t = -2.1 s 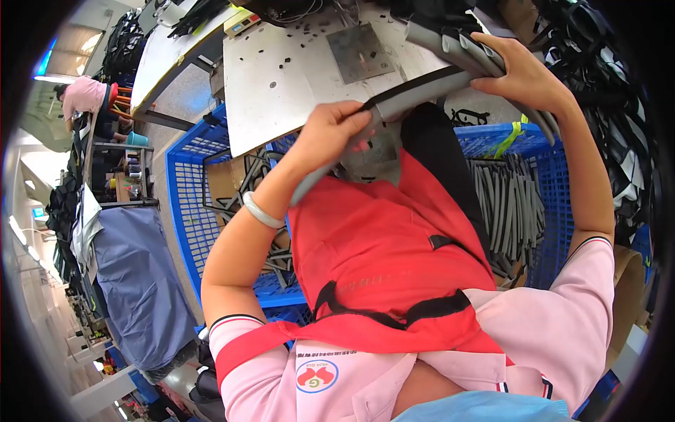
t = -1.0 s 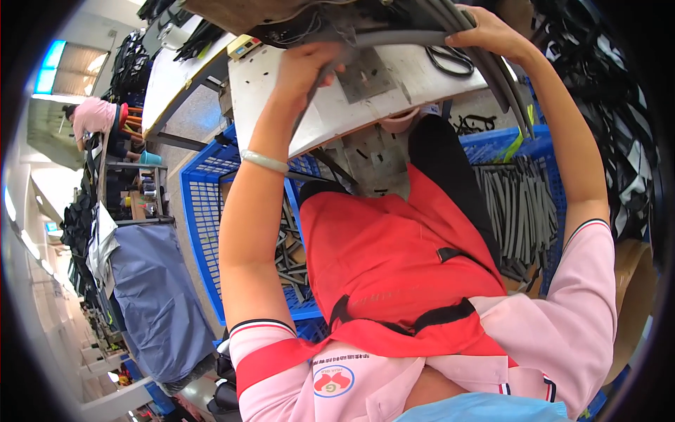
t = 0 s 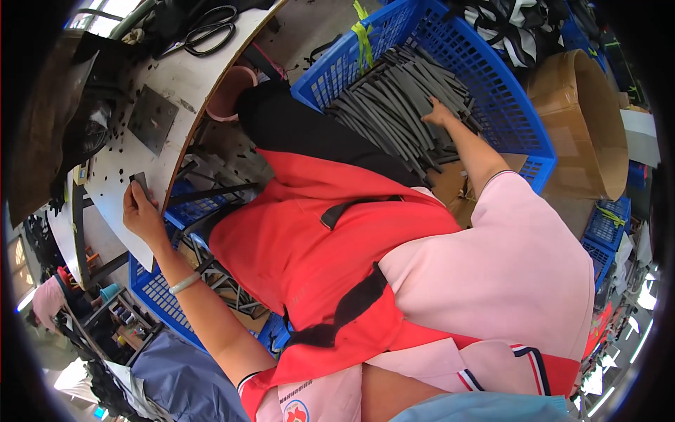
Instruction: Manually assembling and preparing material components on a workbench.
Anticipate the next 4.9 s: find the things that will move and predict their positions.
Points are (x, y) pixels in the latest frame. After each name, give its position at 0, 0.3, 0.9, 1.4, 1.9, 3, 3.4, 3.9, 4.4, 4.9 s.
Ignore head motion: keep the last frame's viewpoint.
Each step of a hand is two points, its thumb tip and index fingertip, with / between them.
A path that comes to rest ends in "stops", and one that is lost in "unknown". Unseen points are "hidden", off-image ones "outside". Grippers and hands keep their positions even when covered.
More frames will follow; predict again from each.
black-handled scissors: (201, 35) (201, 35) (201, 35) (201, 35) (201, 35) (201, 35) (201, 35) (201, 35) (210, 31) (208, 114)
long chain of gray and black strips: (140, 188) (170, 211) (271, 207) (228, 199) (142, 118) (128, 112) (128, 110) (120, 184) (161, 201) (169, 205)
bundle of gray strips: hidden hidden hidden hidden hidden hidden hidden (167, 19) (240, 3) (243, 104)
left hand: (134, 182)/(139, 180) (148, 180)/(155, 175) (263, 214)/(262, 206) (210, 205)/(228, 211) (126, 134)/(133, 129) (117, 118)/(126, 113) (116, 120)/(124, 113) (96, 137)/(104, 129) (152, 174)/(160, 162) (158, 179)/(162, 165)
right hand: (422, 117)/(429, 96) (371, 101)/(370, 88) (297, 123)/(303, 134) (254, 159)/(230, 150) (173, 79)/(153, 70) (151, 72)/(136, 60) (156, 67)/(142, 50) (153, 53)/(150, 24) (231, 23)/(226, 9) (235, 142)/(223, 112)

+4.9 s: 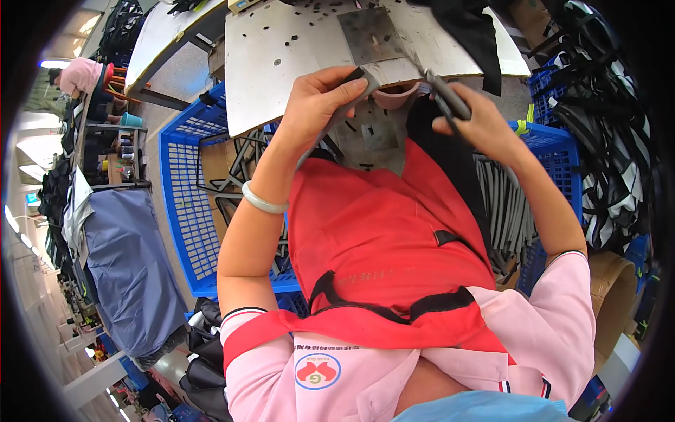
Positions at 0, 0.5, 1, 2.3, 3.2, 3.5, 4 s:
black-handled scissors: (437, 90) (419, 117) (453, 54) hidden (484, 42) stops
long chain of gray and black strips: (340, 108) (351, 105) (362, 106) (394, 78) (367, 12) (294, 60) (339, 116)
bundle of gray strips: (464, 112) (452, 133) (491, 78) (481, 59) (459, 6) (471, 1) (435, 111)
left hand: (362, 83)/(366, 77) (373, 96)/(373, 87) (375, 98)/(377, 94) (387, 81)/(386, 82) (362, 11)/(362, 15) (325, 1)/(332, 5) (360, 83)/(365, 82)
right hand: (436, 127)/(439, 98) (424, 153)/(433, 115) (462, 66)/(469, 47) (451, 88)/(458, 45) (416, 18)/outside (454, 19)/outside (403, 127)/(394, 101)

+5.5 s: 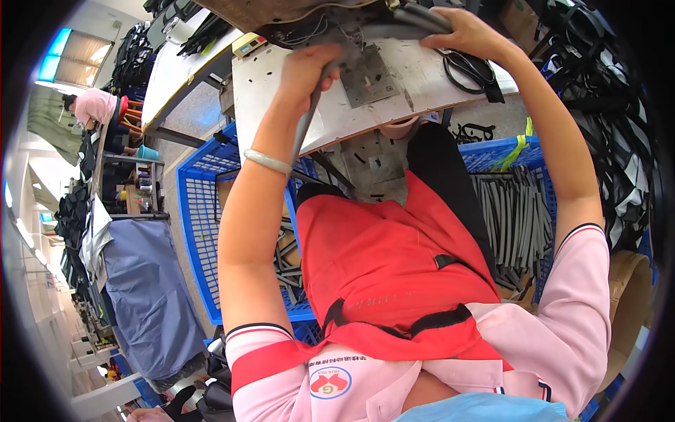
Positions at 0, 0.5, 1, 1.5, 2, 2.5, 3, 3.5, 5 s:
long chain of gray and black strips: (319, 90) (377, 125) (368, 113) (363, 67) (353, 59) (366, 149) (383, 172) (373, 72) (314, 121)
bundle of gray strips: (459, 32) (423, 149) (472, 75) (467, 50) (462, 40) (416, 174) (448, 116) (484, 60) (511, 153)
left hand: (335, 49)/(342, 54) (389, 107)/(391, 110) (350, 113)/(350, 111) (337, 69)/(340, 71) (333, 59)/(336, 60) (396, 107)/(391, 105) (366, 176)/(366, 167) (356, 74)/(355, 77) (314, 108)/(312, 109)
right hand: (430, 46)/(433, 21) (390, 171)/(384, 162) (465, 101)/(459, 68) (446, 68)/(440, 40) (440, 59)/(433, 31) (387, 176)/(380, 168) (453, 138)/(444, 117) (460, 67)/(459, 51) (527, 121)/(505, 105)

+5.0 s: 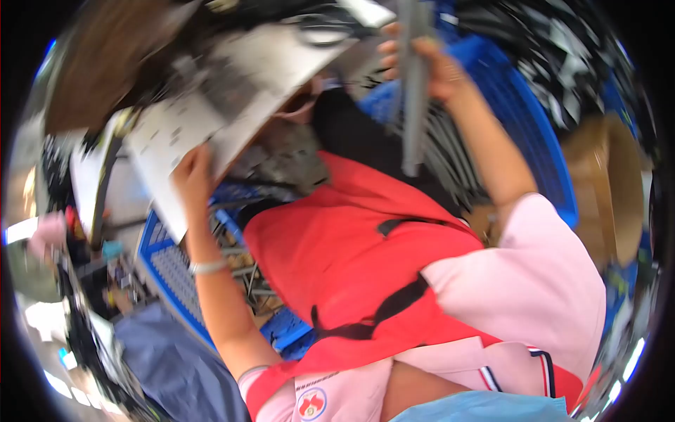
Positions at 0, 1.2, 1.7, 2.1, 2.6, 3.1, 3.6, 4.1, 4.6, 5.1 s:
black-handled scissors: (320, 28) (310, 27) (304, 109) (272, 167) (281, 45) (279, 34) (248, 60) stops
long chain of gray and black strips: (210, 160) (214, 161) (235, 167) (251, 167) (214, 127) (199, 130) (296, 173) (318, 196) (270, 145) (227, 81)
left hand: (203, 149)/(203, 149) (208, 150)/(212, 149) (226, 157)/(231, 150) (245, 155)/(251, 146) (211, 119)/(212, 117) (201, 93)/(210, 92) (280, 200)/(276, 190) (294, 208)/(295, 205) (259, 157)/(258, 151) (211, 93)/(215, 94)
right hand: (413, 43)/(384, 39) (328, 28)/(318, 14) (330, 111)/(325, 98) (317, 178)/(318, 150) (307, 51)/(305, 31) (306, 36)/(301, 24) (352, 95)/(337, 103) (354, 178)/(321, 156) (312, 117)/(299, 101) (263, 59)/(247, 43)

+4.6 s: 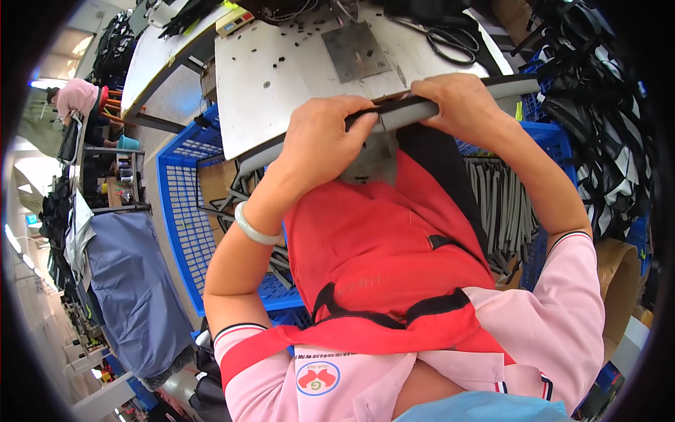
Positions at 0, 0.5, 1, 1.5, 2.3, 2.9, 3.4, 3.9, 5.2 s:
black-handled scissors: (445, 39) (445, 39) (445, 39) (445, 39) (445, 39) (439, 39) (408, 123) (429, 78) (459, 42)
long chain of gray and black strips: (383, 116) (367, 42) (352, 23) (349, 22) (312, 95) (332, 113) (340, 115) (353, 111) (384, 137)
bundle of gray strips: hidden hidden hidden hidden (448, 59) (460, 48) (437, 132) (452, 82) (448, 103)
left hand: (377, 119)/(372, 114) (354, 42)/(352, 45) (345, 26)/(345, 27) (339, 24)/(342, 26) (331, 56)/(334, 57) (349, 93)/(349, 86) (353, 98)/(353, 91) (362, 104)/(361, 96) (379, 131)/(382, 134)
right hand: (424, 115)/(422, 96) (404, 44)/(397, 23) (394, 26)/(384, 6) (395, 25)/(396, 8) (417, 64)/(420, 44) (452, 59)/(449, 39) (414, 162)/(420, 114) (430, 89)/(436, 73) (413, 131)/(422, 103)

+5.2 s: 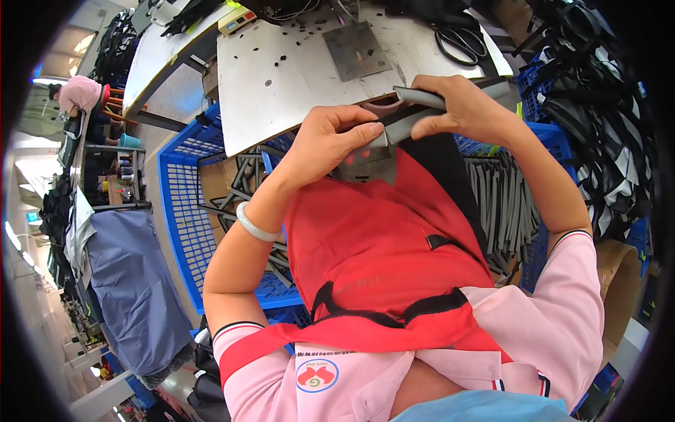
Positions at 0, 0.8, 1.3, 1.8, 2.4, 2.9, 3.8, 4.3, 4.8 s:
long chain of gray and black strips: (385, 134) (359, 41) (346, 30) (410, 108) (363, 64) (358, 43) (313, 107) (354, 127) (360, 42)
bundle of gray strips: (448, 101) (438, 32) (423, 16) (411, 139) (452, 44) (446, 29) (435, 93) (447, 81) (473, 43)
left hand: (380, 128)/(382, 132) (352, 41)/(350, 43) (339, 27)/(342, 31) (429, 78)/(420, 74) (343, 66)/(341, 67) (336, 42)/(334, 47) (329, 58)/(328, 62) (341, 122)/(344, 133) (345, 42)/(342, 44)
right hand: (413, 129)/(422, 101) (394, 53)/(394, 12) (384, 33)/(389, 4) (351, 158)/(344, 148) (424, 62)/(423, 25) (412, 44)/(411, 5) (400, 90)/(390, 66) (428, 101)/(414, 65) (440, 50)/(429, 18)

